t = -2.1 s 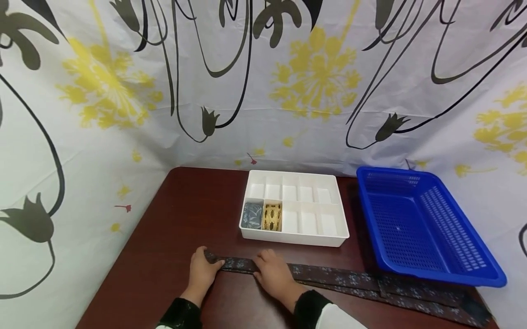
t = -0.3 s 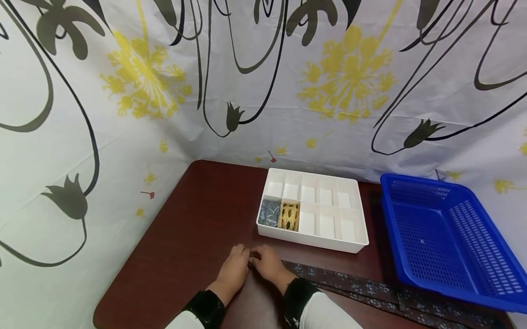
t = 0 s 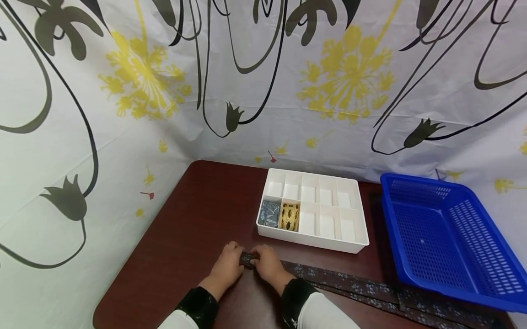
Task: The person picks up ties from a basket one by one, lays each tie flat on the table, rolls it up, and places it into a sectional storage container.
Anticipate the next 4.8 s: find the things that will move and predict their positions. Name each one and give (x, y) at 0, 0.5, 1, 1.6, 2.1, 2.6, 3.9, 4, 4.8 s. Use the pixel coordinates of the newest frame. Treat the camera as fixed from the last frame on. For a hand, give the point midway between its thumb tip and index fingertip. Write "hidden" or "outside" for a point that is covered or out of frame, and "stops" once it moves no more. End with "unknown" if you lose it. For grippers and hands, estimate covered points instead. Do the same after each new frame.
left hand: (246, 260) (247, 263) (256, 261) (265, 264) (268, 264) (266, 264) (275, 265) stops
right hand: (254, 259) (255, 260) (262, 260) (269, 257) (272, 262) (272, 261) (277, 266) (278, 266) (283, 267)

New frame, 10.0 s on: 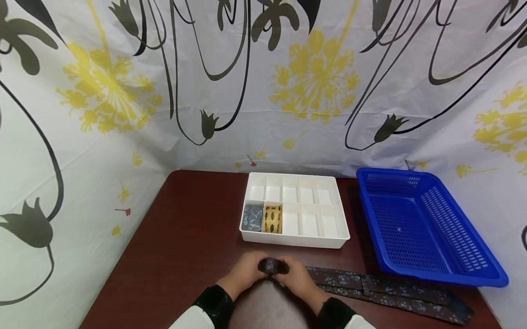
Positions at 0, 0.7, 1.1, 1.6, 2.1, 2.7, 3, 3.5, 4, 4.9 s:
dark brown floral tie: (354, 282) (350, 281) (349, 280) (348, 280) (346, 281) stops

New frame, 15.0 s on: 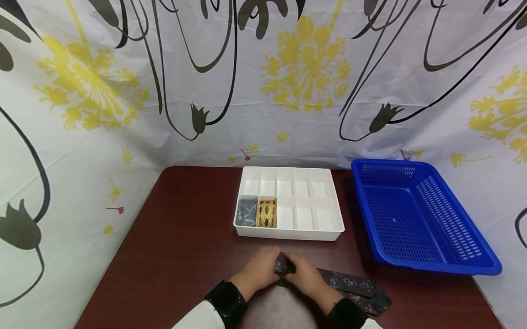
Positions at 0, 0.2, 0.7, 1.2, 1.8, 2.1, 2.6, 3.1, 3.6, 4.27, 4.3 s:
dark brown floral tie: (328, 279) (326, 277) (321, 266) (321, 260) (321, 262) (321, 263) (322, 262) (325, 262) stops

